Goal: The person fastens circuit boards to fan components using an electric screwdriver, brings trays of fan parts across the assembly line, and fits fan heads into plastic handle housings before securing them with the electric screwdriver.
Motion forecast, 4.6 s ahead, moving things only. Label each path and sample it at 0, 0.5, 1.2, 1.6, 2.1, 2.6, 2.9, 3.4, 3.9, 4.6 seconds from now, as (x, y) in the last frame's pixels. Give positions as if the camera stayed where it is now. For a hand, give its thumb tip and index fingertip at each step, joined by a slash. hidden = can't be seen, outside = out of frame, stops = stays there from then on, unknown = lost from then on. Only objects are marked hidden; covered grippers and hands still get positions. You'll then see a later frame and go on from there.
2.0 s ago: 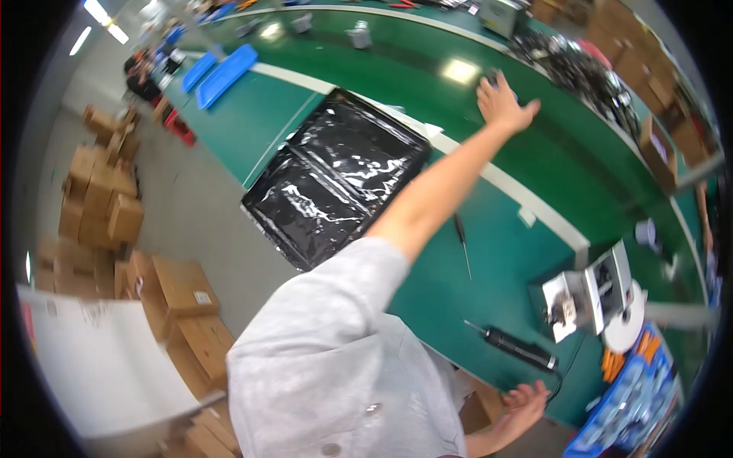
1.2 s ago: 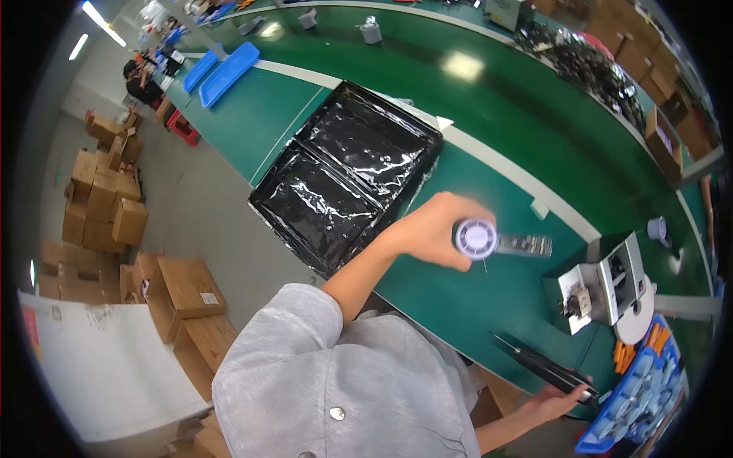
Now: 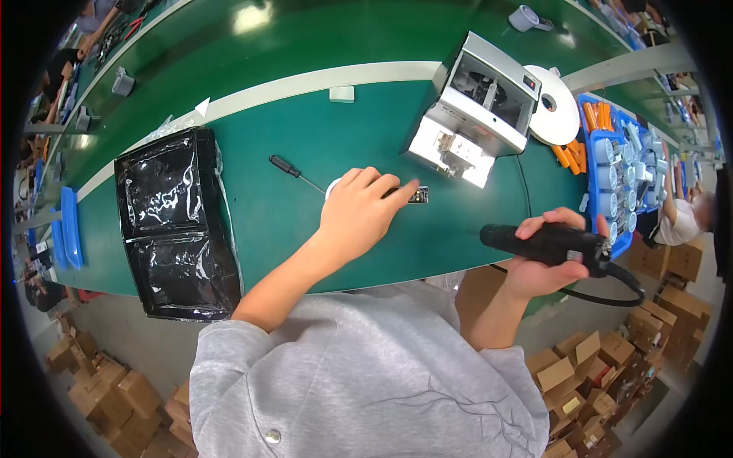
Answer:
black electric screwdriver: (546, 244) (572, 153) (524, 189) (519, 181) (510, 179) (566, 164) (540, 155) (485, 209) (465, 217) (494, 209)
lavender handheld fan with circuit board: (372, 192) (368, 193) (366, 194) (367, 195) (367, 195) (367, 198) (385, 214) (389, 216) stops
left hand: (400, 205)/(400, 192) (406, 202)/(407, 191) (402, 200)/(409, 192) (405, 196)/(405, 196) (409, 196)/(402, 197) (370, 213)/(354, 169) (381, 220)/(389, 162) (399, 228)/(399, 170) (402, 221)/(395, 177) (403, 227)/(396, 175)
right hand: (588, 277)/(598, 211) (671, 203)/(636, 103) (605, 216)/(579, 132) (591, 192)/(571, 126) (551, 184)/(554, 128) (666, 190)/(633, 116) (614, 151)/(588, 100) (569, 228)/(541, 136) (515, 247)/(522, 147) (603, 264)/(571, 137)

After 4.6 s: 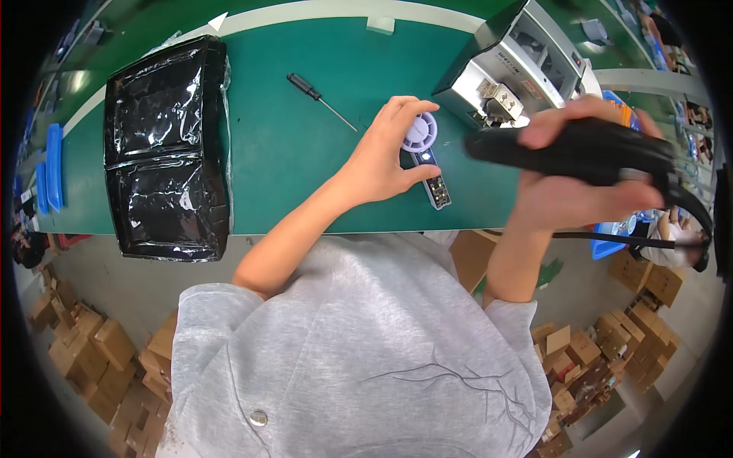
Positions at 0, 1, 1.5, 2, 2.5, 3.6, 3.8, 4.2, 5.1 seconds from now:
black electric screwdriver: (569, 152) (513, 105) (493, 114) (606, 114) (562, 195) (575, 245) (550, 226) (512, 225) (504, 222)
lavender handheld fan with circuit board: (424, 155) (414, 124) (414, 123) (415, 121) (417, 122) (425, 127) (428, 125) (428, 125) (415, 130)
left hand: (432, 169)/(438, 110) (426, 141)/(417, 76) (426, 141)/(418, 79) (427, 139)/(420, 81) (429, 139)/(421, 83) (427, 133)/(434, 90) (452, 179)/(464, 149) (448, 162)/(449, 150) (434, 164)/(435, 142)
right hand: (664, 226)/(637, 110) (612, 108)/(569, 40) (538, 126)/(549, 56) (680, 112)/(652, 88) (635, 225)/(622, 159) (596, 291)/(611, 216) (547, 199)/(549, 195) (505, 202)/(510, 197) (498, 207)/(501, 192)

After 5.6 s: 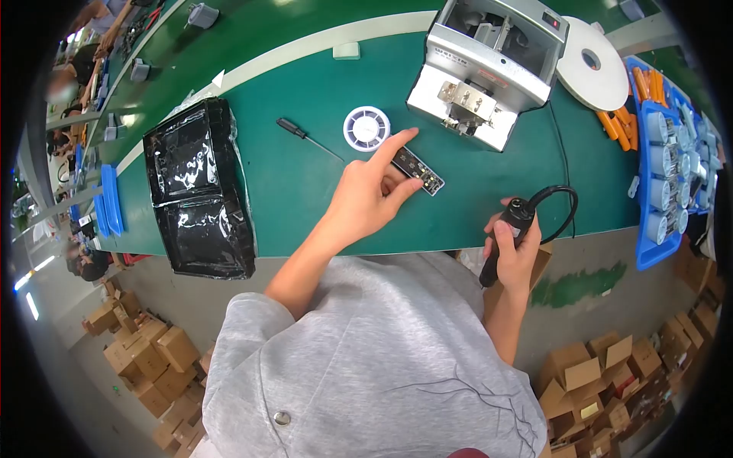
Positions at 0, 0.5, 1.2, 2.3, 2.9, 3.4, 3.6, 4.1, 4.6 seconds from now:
black electric screwdriver: (506, 238) (506, 238) (499, 244) (598, 100) (510, 179) (515, 171) (514, 170) (479, 176) (563, 86)
lavender handheld fan with circuit board: (388, 147) (386, 143) outside hidden hidden hidden hidden hidden hidden
lavender handheld fan with circuit board: (202, 16) (202, 16) (202, 16) (370, 189) (386, 183) (392, 181) (391, 181) (390, 181) (379, 178)
left hand: (418, 187)/(413, 145) (375, 154)/(371, 92) outside (355, 207)/(371, 179) (385, 192)/(390, 176) (387, 191)/(391, 178) (386, 191)/(389, 181) (386, 191)/(389, 178) (387, 186)/(376, 142)

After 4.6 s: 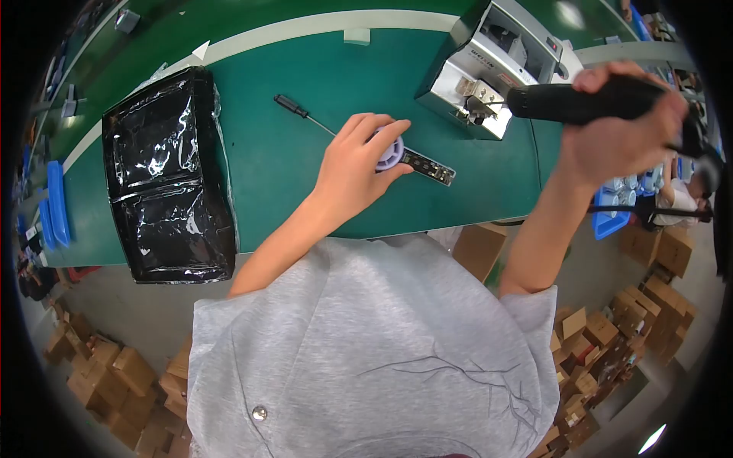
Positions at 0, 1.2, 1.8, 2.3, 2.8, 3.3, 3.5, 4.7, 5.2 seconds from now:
black electric screwdriver: (596, 104) (520, 123) (524, 146) (581, 89) (522, 142) (504, 145) (502, 143) (566, 165) (546, 170)
lavender handheld fan with circuit board: (404, 157) (411, 149) (413, 150) (417, 143) (413, 143) (412, 142) (412, 141) (399, 126) (400, 126)
left hand: (405, 166)/(404, 123) (412, 161)/(401, 118) (413, 161)/(403, 117) (418, 152)/(412, 105) (413, 154)/(410, 105) (412, 154)/(407, 103) (412, 154)/(407, 103) (401, 137)/(389, 93) (402, 137)/(389, 93)
right hand: (677, 104)/(636, 71) (514, 100)/(523, 72) (529, 158)/(526, 89) (626, 54)/(587, 48) (571, 125)/(554, 89) (541, 124)/(540, 90) (533, 118)/(534, 89) (620, 147)/(609, 127) (589, 154)/(579, 133)

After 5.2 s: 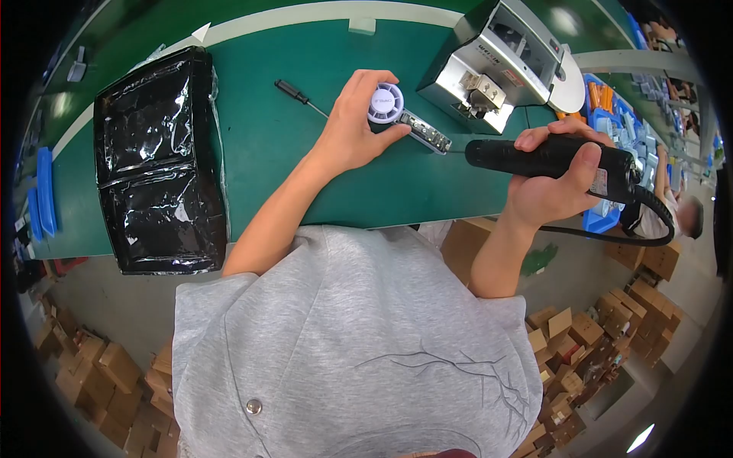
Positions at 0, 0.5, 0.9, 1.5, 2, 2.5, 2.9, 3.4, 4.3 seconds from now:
black electric screwdriver: (552, 161) (551, 165) (547, 169) (516, 195) (488, 198) (568, 210) (555, 235) (517, 204) (465, 134)
lavender handheld fan with circuit board: (403, 116) (403, 116) (404, 117) (391, 83) outside outside outside outside hidden
lavender handheld fan with circuit board: outside outside outside outside outside outside outside (383, 139) (398, 132)
left hand: (404, 127)/(394, 82) (404, 127)/(395, 82) (405, 126)/(395, 82) (380, 94)/(392, 46) outside outside outside (347, 156)/(398, 117) (403, 161)/(414, 144)
right hand: (593, 148)/(583, 128) (594, 151)/(587, 131) (575, 154)/(577, 138) (509, 167)/(514, 162) (480, 164)/(484, 163) (597, 203)/(591, 188) (523, 216)/(562, 195) (491, 203)/(506, 186) (448, 155)/(462, 131)

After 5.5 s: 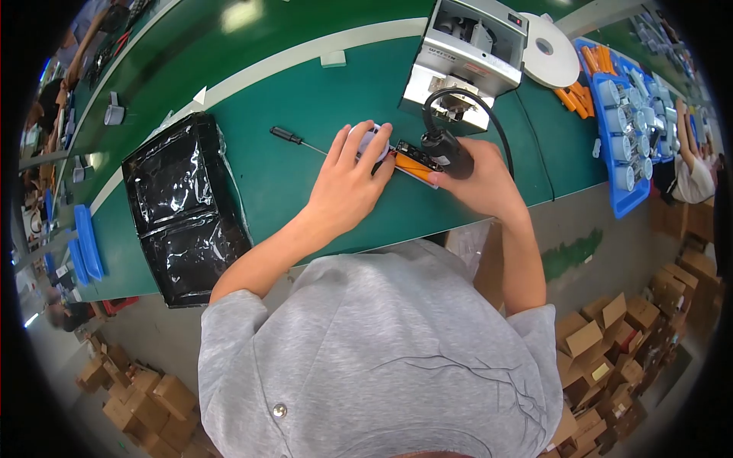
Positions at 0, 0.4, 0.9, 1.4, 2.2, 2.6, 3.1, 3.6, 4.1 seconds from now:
black electric screwdriver: (448, 153) (446, 157) (447, 161) (447, 164) (431, 174) (471, 160) (574, 88) (523, 100) (525, 117)
left hand: (382, 177)/(385, 159) (378, 179)/(390, 160) (381, 174)/(388, 160) (381, 178)/(388, 165) (387, 175)/(391, 154) (391, 173)/(396, 155) (399, 178)/(393, 160) (399, 166)/(388, 150) (400, 167)/(390, 154)
right hand: (432, 179)/(444, 156) (436, 181)/(444, 156) (429, 184)/(438, 157) (429, 187)/(438, 163) (418, 192)/(432, 175) (439, 174)/(460, 165) (612, 35)/(578, 30) (498, 38)/(497, 60) (521, 63)/(512, 80)

